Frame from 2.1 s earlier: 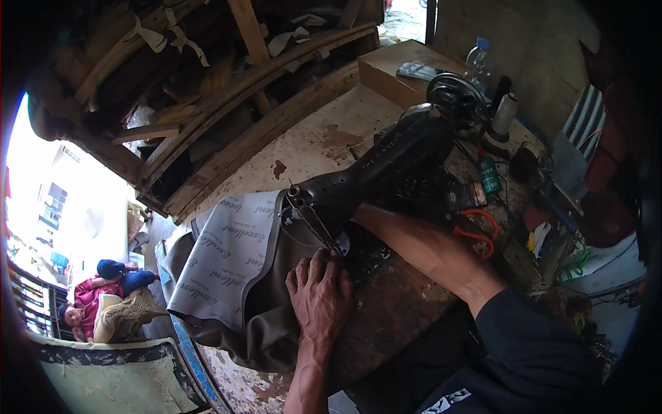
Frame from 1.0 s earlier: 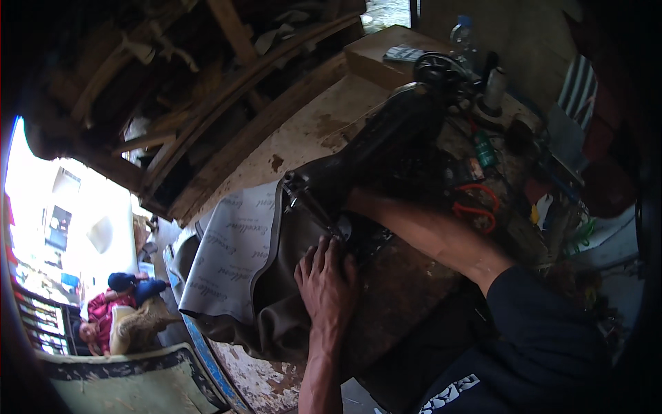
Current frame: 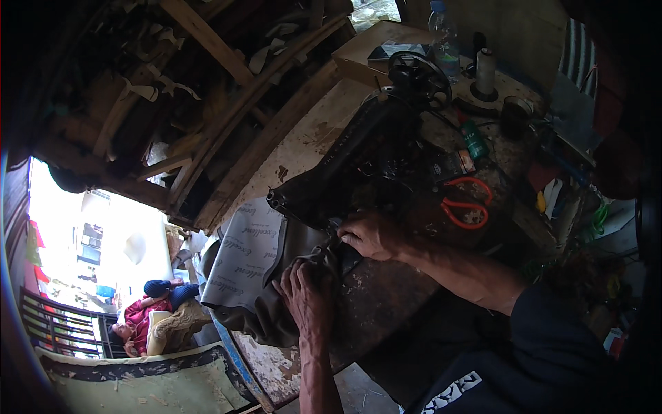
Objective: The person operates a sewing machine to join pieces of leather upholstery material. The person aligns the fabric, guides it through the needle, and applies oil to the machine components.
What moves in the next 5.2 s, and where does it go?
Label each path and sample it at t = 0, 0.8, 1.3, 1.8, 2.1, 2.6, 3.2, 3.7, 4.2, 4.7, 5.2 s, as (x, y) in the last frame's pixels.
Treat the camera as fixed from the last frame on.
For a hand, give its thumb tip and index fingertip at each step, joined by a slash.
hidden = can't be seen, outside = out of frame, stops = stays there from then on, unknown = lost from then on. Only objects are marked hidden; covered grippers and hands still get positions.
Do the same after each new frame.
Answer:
brown leather upholstery piece with grey printed backing: (269, 273) (276, 275) (278, 274) (279, 275) (274, 273) (272, 270) (279, 262) (272, 270) stops
left hand: (325, 275)/(310, 264) (326, 286)/(318, 279) (339, 291)/(334, 284) (354, 283)/(348, 274) (357, 270)/(340, 239) (362, 266)/(341, 236) (360, 259)/(341, 228) (354, 261)/(342, 239) stops
right hand: (342, 236)/(340, 232) (346, 265)/(342, 258) (358, 269)/(350, 261) (359, 247)/(357, 243) (330, 199)/(332, 205) (315, 205)/(297, 176) (340, 197)/(334, 185) (434, 127)/(428, 105) (484, 182)/(475, 180) (506, 217)/(498, 215) (431, 25)/(424, 17)

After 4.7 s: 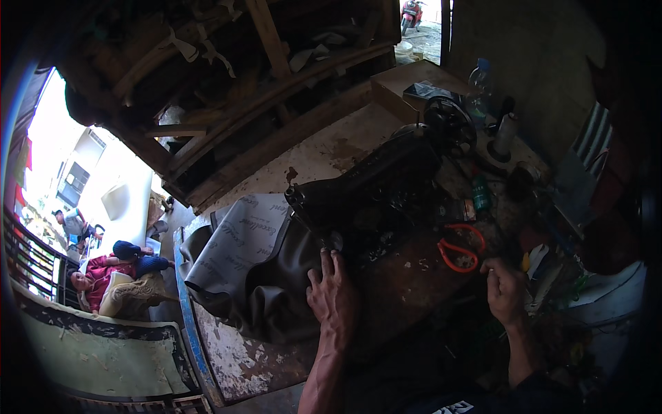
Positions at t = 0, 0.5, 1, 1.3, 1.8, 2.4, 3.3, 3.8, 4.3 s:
right hand: (494, 268)/(487, 265) (480, 83)/(475, 74) (427, 87)/(437, 98) (444, 89)/(447, 98) (462, 102)/(451, 104) (452, 93)/(445, 103) (324, 207)/(316, 194) (352, 263)/(348, 254) (373, 193)/(365, 185)

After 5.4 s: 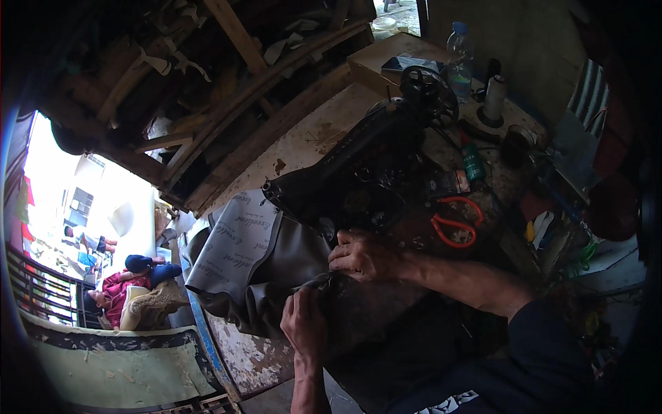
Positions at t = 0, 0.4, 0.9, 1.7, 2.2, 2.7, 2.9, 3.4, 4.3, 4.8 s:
green oil bottle with red nozzle: (473, 162) (473, 162) (473, 162) (473, 162) (473, 162) (473, 162) (473, 162) (471, 164) (349, 236) (347, 239)
left hand: (312, 292)/(309, 288) (326, 290)/(319, 280) (318, 319)/(311, 315) (317, 320)/(312, 313) (316, 317)/(312, 305) (326, 303)/(331, 259) (326, 299)/(331, 265) (332, 297)/(336, 269) (340, 293)/(341, 263) (341, 293)/(342, 264)
right hand: (339, 270)/(332, 266) (340, 269)/(333, 265) (330, 267)/(323, 263) (326, 283)/(320, 278) (337, 290)/(328, 287) (342, 298)/(335, 290) (343, 288)/(342, 283) (453, 158)/(463, 144) (347, 246)/(346, 220) (347, 247)/(346, 224)

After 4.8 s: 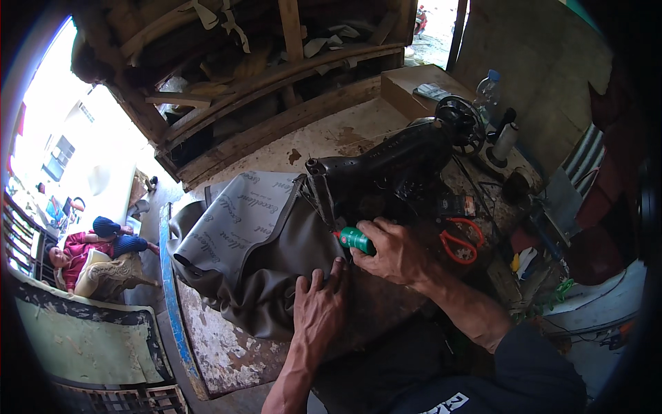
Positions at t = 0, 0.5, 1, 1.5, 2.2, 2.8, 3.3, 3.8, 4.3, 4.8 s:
brown leather upholstery piece with grey printed backing: (253, 254) (262, 250) (255, 252) (258, 253) (249, 250) (252, 240) (255, 235) (253, 232) (252, 233) (247, 238)
green oil bottle with red nozzle: (356, 240) (502, 192) (493, 189) stops
left hand: (337, 295)/(343, 266) (338, 291)/(343, 263) (334, 296)/(340, 266) (333, 299)/(340, 267) (328, 291)/(335, 254) (328, 276)/(330, 243) (326, 273)/(330, 244) (330, 259)/(332, 239) (333, 252)/(333, 240) (334, 262)/(335, 245)
right hand: (356, 248)/(359, 225) (499, 198)/(513, 185) (322, 208)/(319, 202) (295, 195)/(293, 177) (284, 202)/(273, 198) (294, 194)/(301, 189) (290, 187)/(298, 183) (288, 182)/(295, 177) (290, 183)/(293, 177) (298, 185)/(296, 180)

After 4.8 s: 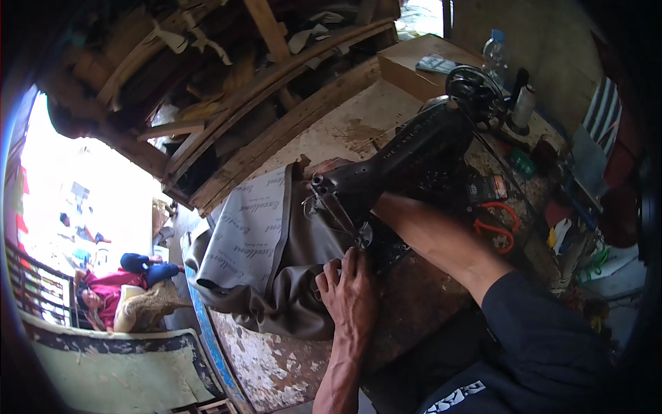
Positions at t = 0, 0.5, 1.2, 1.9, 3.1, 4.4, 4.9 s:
brown leather upholstery piece with grey printed backing: (274, 254) (276, 253) (281, 250) (282, 253) (275, 255) (284, 250) (289, 250)
left hand: (370, 266)/(368, 248) (347, 270)/(346, 257) (347, 263)/(344, 252) (350, 276)/(339, 279) (347, 277)/(327, 268) (349, 286)/(359, 256) (359, 290)/(368, 262)
right hand: (320, 187)/(317, 181) (395, 229)/(390, 219) (386, 238)/(380, 228) (365, 253)/(361, 247) (359, 258)/(348, 255) (384, 281)/(374, 272) (387, 255)/(361, 248)

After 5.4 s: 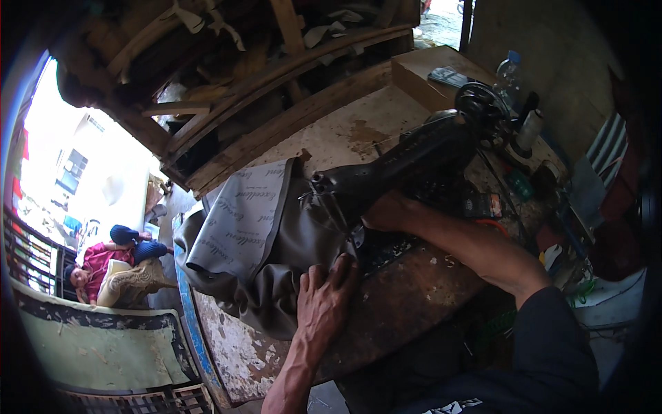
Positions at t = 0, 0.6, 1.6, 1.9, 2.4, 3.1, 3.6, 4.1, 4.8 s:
left hand: (347, 287)/(357, 260) (347, 285)/(357, 258) (355, 286)/(360, 267) (361, 287)/(364, 272) (352, 281)/(355, 268) (348, 277)/(350, 256) (352, 275)/(344, 254) (342, 272)/(340, 256) (335, 273)/(335, 241)
right hand: (358, 210)/(351, 205) (381, 248)/(354, 244) (314, 201)/(302, 184) (322, 193)/(318, 184) (310, 196)/(308, 181) (301, 190)/(299, 171) (294, 183)/(297, 171) stops

